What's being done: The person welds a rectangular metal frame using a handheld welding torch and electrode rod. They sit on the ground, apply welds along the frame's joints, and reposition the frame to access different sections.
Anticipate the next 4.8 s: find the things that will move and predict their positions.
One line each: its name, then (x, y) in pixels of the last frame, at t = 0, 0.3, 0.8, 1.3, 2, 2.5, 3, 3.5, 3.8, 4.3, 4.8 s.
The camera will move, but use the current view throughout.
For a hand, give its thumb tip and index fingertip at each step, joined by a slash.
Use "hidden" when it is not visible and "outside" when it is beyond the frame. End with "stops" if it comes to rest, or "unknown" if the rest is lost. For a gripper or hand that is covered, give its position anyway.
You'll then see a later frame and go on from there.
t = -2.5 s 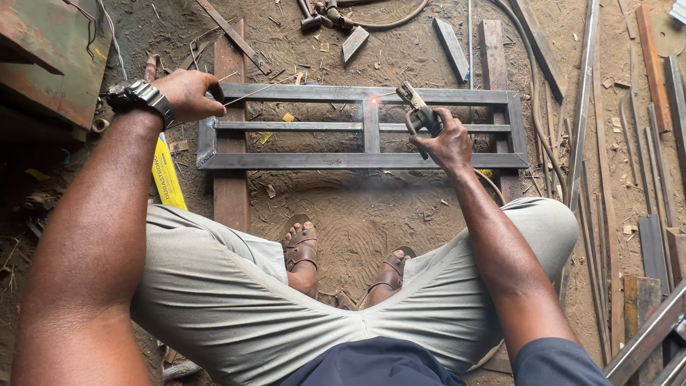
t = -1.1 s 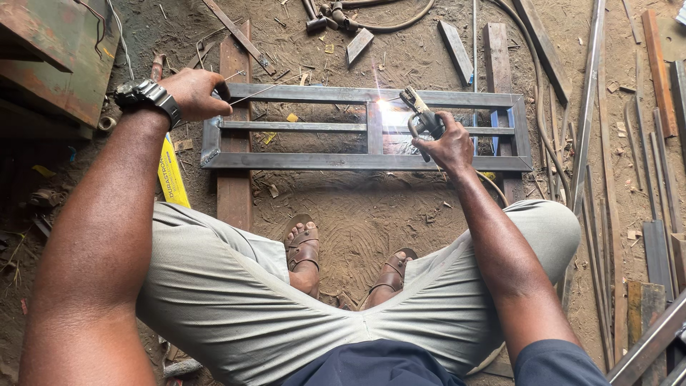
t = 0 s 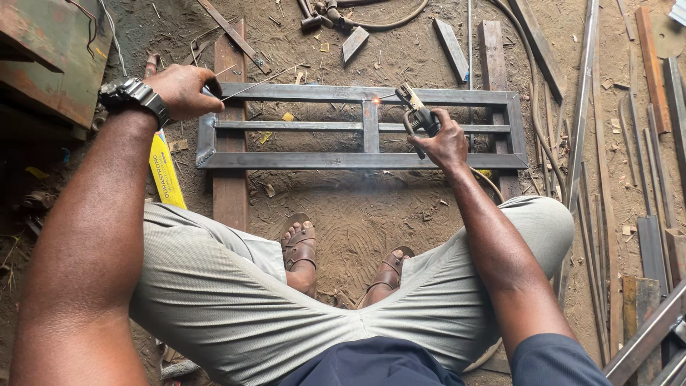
thin welding rods: (256, 85) (256, 85) (255, 86) (258, 86) (256, 87) (255, 88) (258, 90) (260, 91) (261, 90) (264, 90) (271, 87)
left hand: (220, 108)/(217, 95) (227, 108)/(223, 94) stops

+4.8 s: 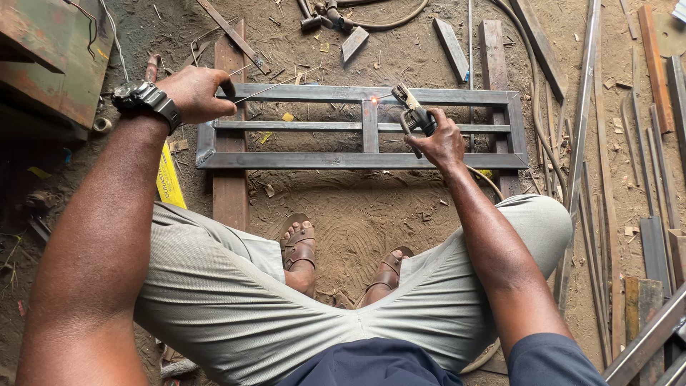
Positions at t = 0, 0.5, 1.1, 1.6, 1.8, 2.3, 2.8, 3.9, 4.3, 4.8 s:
welding electrode holder: (417, 110) (414, 111) (395, 125) (414, 113) (384, 130) (410, 117) stops
left hand: (229, 109)/(227, 96) (235, 109)/(231, 96) (236, 111)/(234, 96) (235, 114)/(231, 101) (236, 112)/(233, 102) (236, 113)/(234, 102) (238, 116)/(236, 102) (237, 113)/(232, 101) (237, 115)/(236, 104) (247, 117)/(243, 104)
right hand: (401, 137)/(425, 106) (398, 138)/(424, 107) (404, 150)/(408, 119) (403, 124)/(417, 114) (395, 156)/(406, 128) (400, 142)/(426, 107) (400, 146)/(418, 122) (399, 143)/(427, 109) stops

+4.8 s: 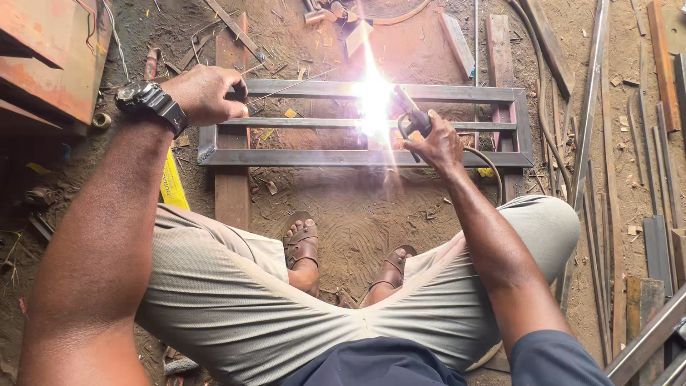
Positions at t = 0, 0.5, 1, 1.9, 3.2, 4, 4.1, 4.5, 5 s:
left hand: (250, 114)/(246, 100) (241, 111)/(236, 96) (242, 112)/(238, 101) (241, 112)/(235, 100) (243, 104)/(248, 89) (241, 102)/(251, 87) (243, 106)/(250, 90) (244, 110)/(247, 94) (244, 105)/(254, 93)

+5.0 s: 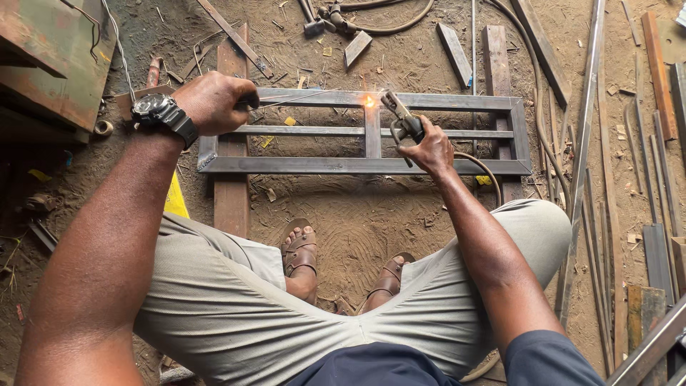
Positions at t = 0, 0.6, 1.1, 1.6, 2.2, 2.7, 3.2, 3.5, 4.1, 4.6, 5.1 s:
welding electrode holder: (404, 118) (406, 120) (404, 120) (389, 129) (399, 110) (403, 118) stops
left hand: (244, 113)/(254, 102) (246, 116)/(250, 106) (245, 123)/(253, 103) (246, 126)/(252, 102) (241, 117)/(248, 102) (238, 116)/(255, 104) (238, 119)/(255, 111) (240, 117)/(258, 113) (243, 120)/(252, 109) (250, 127)/(248, 108) (250, 127)/(248, 108)
right hand: (395, 146)/(421, 110) (393, 148)/(422, 112) (394, 150)/(422, 114) (394, 155)/(404, 115) (392, 145)/(413, 111) (392, 151)/(422, 113) (391, 155)/(418, 117) (391, 154)/(418, 116) (394, 149)/(423, 114) (392, 151)/(420, 117) (392, 152)/(419, 118)

